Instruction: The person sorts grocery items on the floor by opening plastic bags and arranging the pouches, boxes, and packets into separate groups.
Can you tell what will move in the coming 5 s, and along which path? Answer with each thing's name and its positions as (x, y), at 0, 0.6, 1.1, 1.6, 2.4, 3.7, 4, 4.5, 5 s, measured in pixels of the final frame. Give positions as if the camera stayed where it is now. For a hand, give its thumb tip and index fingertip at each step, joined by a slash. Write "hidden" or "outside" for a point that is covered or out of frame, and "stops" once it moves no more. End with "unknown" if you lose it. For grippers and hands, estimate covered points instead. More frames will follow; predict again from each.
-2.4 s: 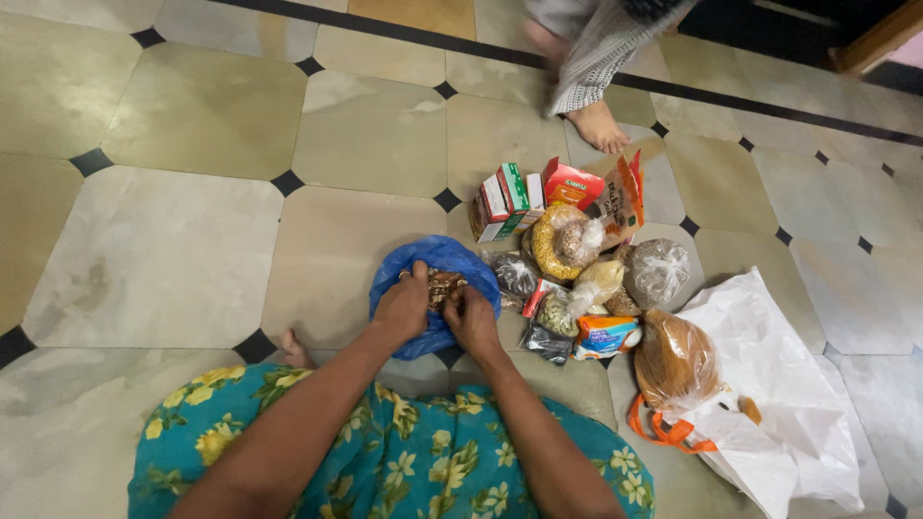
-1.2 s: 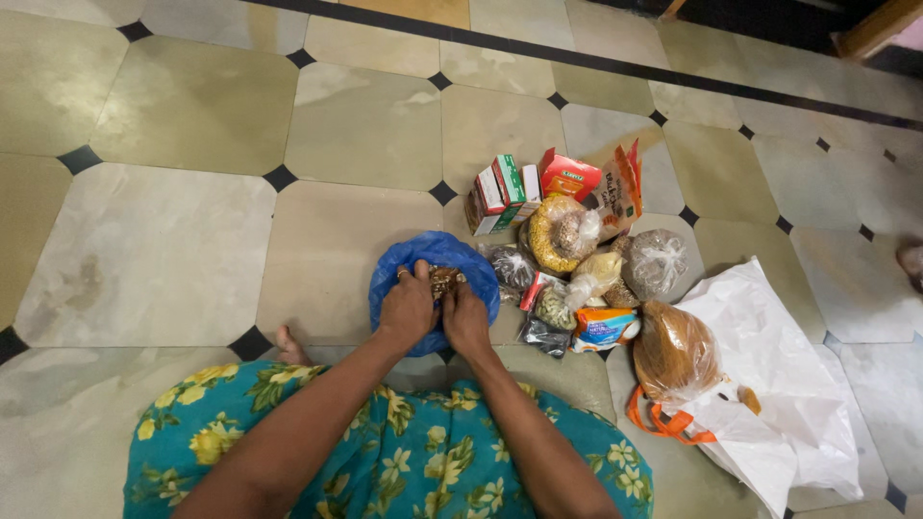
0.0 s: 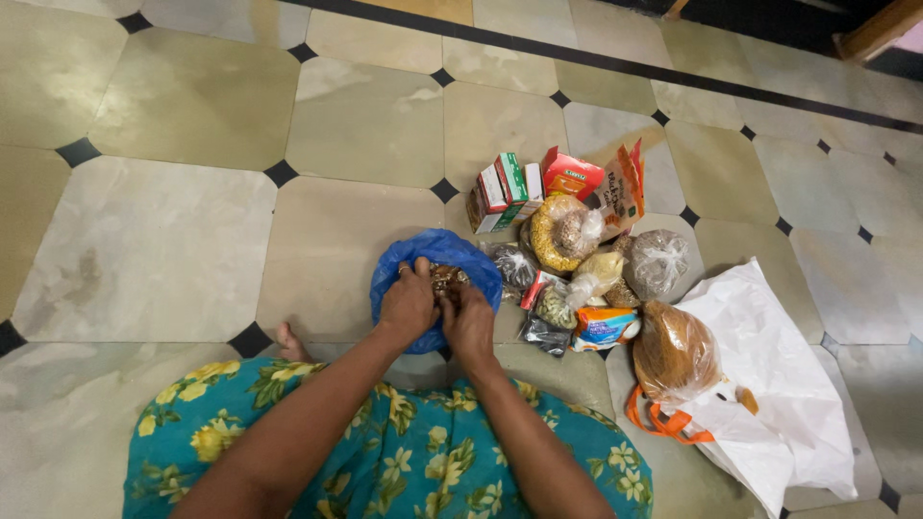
blue plastic bag: (436, 284) (435, 285) (435, 289) (452, 274) (455, 271) (450, 280) (451, 286) (427, 288) (415, 269)
left hand: (438, 307)/(420, 270) (428, 290)/(416, 272) (413, 260)/(418, 249) (427, 213)/(418, 193) (457, 310)/(464, 263) (466, 328)/(449, 248) (464, 338)/(446, 250) (442, 265)/(446, 258) (436, 269)/(439, 243)
right hand: (444, 300)/(453, 290) (441, 325)/(444, 294) (448, 326)/(449, 319) (520, 309)/(526, 297) (462, 305)/(465, 300) (478, 270)/(479, 274) (476, 274)/(478, 270) (457, 303)/(447, 276) (494, 274)/(497, 263)

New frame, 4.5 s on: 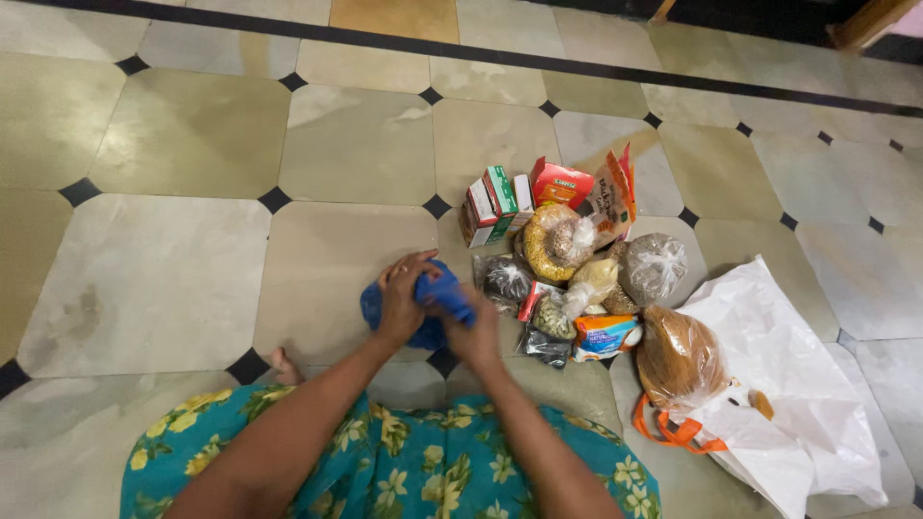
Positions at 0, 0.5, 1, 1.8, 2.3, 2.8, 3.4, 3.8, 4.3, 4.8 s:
blue plastic bag: (418, 306) (406, 288) (422, 292) (432, 314) (441, 303) stops
left hand: (433, 282)/(436, 275) (427, 287)/(428, 261) (462, 328)/(476, 316) (458, 300)/(444, 294) (456, 301)/(443, 302) (452, 292)/(438, 295) (451, 284)/(440, 288) (456, 288)/(436, 293) (440, 299)/(454, 293) (447, 301)/(441, 296)
right hand: (448, 320)/(436, 293) (486, 289)/(489, 277) (499, 293)/(501, 279) (463, 302)/(459, 297) (426, 352)/(403, 329) (450, 305)/(465, 301) (462, 295)/(468, 292) (454, 299)/(460, 299) (471, 291)/(481, 274) (463, 292)/(465, 285)

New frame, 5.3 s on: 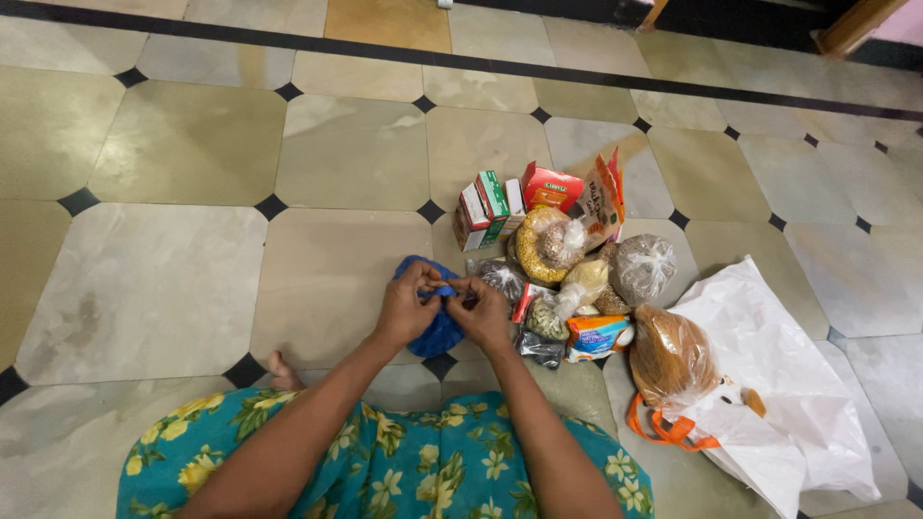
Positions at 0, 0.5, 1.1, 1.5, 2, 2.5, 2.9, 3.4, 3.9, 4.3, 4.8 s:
blue plastic bag: (433, 308) (432, 312) (430, 314) (430, 313) (430, 312) (431, 295) (440, 294) (447, 293) (438, 277) (477, 266) (457, 267)
left hand: (442, 295)/(439, 277) (430, 284)/(424, 267) (430, 289)/(432, 286) (442, 298)/(436, 293) (433, 283)/(434, 281) (458, 311)/(439, 262) (461, 344)/(431, 269) (414, 260)/(419, 274) (416, 266)/(438, 266) (409, 261)/(398, 224) (451, 288)/(426, 251)
right hand: (448, 301)/(449, 287) (447, 302)/(454, 283) (450, 301)/(458, 279) (457, 292)/(449, 276) (438, 313)/(445, 294) (466, 309)/(471, 284) (471, 317)/(472, 288) (494, 277)/(461, 285) (522, 263)/(508, 246) (469, 287)/(474, 269) (491, 280)/(474, 269)

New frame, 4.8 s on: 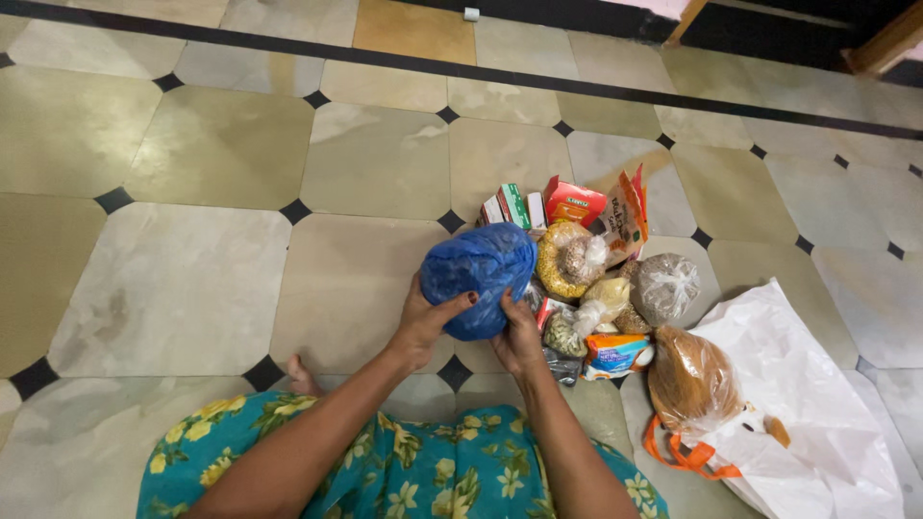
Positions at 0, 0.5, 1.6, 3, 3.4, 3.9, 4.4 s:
blue plastic bag: (479, 277) (469, 285) (258, 248) stops
small knotted bag of dark seeds: (523, 291) (523, 291) (513, 292) (450, 292) (451, 296) (445, 299) (318, 284)
left hand: (473, 298)/(448, 259) (467, 293)/(459, 279) (263, 253)/(211, 279) (448, 296)/(441, 270) (448, 298)/(447, 292) (446, 305)/(447, 302) (310, 285)/(307, 303)
right hand: (511, 291)/(495, 279) (482, 296)/(481, 287) (500, 320)/(517, 279) (465, 308)/(473, 278) (467, 310)/(476, 277) (472, 303)/(474, 290) (527, 300)/(530, 291)

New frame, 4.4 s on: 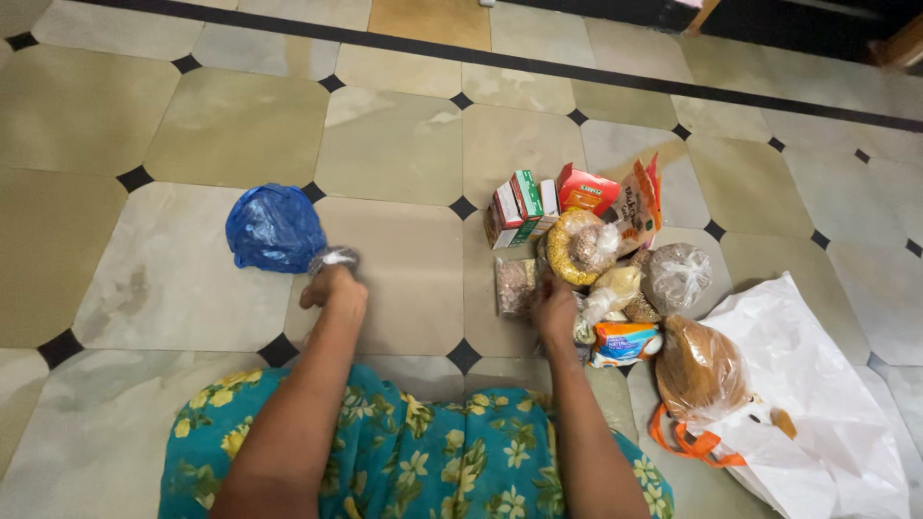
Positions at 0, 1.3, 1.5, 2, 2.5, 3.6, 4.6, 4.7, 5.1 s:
small knotted bag of dark seeds: (335, 262) (273, 292) stops
clear pouch of pale nuts: hidden (458, 268) (448, 270) (450, 266) (447, 271) (456, 295) (462, 289) (458, 284) (457, 299)
clear pouch of brown nuts: (515, 287) (482, 278) (472, 277) (492, 264) (483, 271) (494, 282) (500, 277) (507, 275) (533, 269)
left hand: (326, 264)/(322, 282) (459, 280)/(450, 270) (454, 260)/(451, 255) (459, 283)/(453, 262) (456, 289)/(452, 267) (446, 274)/(456, 276) (470, 287)/(472, 282) (463, 288)/(465, 282) (447, 289)/(431, 280)
right hand: (541, 288)/(543, 279) (509, 283)/(497, 270) (491, 286)/(488, 261) (524, 268)/(519, 265) (518, 275)/(525, 270) (516, 281)/(520, 285) (526, 275)/(520, 282) (530, 278)/(524, 281) (556, 262)/(551, 269)

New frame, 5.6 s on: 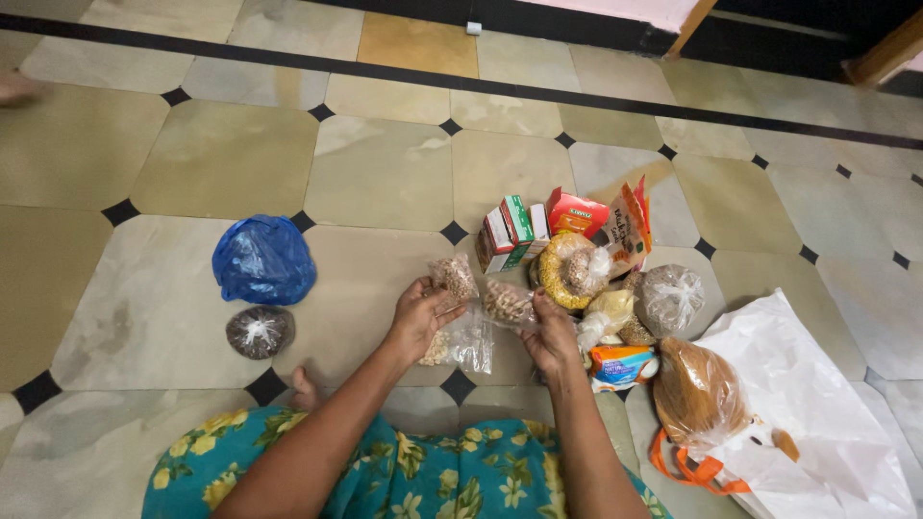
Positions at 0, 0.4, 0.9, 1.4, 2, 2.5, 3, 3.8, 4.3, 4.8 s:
clear pouch of pale nuts: (456, 343) (456, 343) (456, 343) (452, 334) (460, 329) (446, 335) (444, 340) (445, 332) stops
clear pouch of brown nuts: (508, 303) (512, 294) (496, 305) (522, 305) (521, 321) (486, 334) (472, 319) (475, 338) (468, 320) (457, 332)
clear pouch of brown nuts: (454, 277) (463, 295) (466, 301) (536, 297) hidden hidden (526, 317) stops
left hand: (444, 290)/(443, 281) (458, 304)/(453, 286) (471, 312)/(469, 297) (440, 311)/(428, 286) (458, 351)/(447, 317) (447, 378)/(436, 301) (449, 341)/(422, 291) (437, 309)/(448, 313) (436, 304)/(443, 308) (435, 299)/(442, 306)
right hand: (537, 291)/(524, 289) (540, 288)/(532, 281) (490, 314)/(494, 297) (528, 304)/(535, 296) (534, 318)/(532, 309) (506, 332)/(493, 320) (489, 332)/(484, 310) (481, 357)/(470, 348) (477, 355)/(465, 337) (484, 364)/(457, 350)

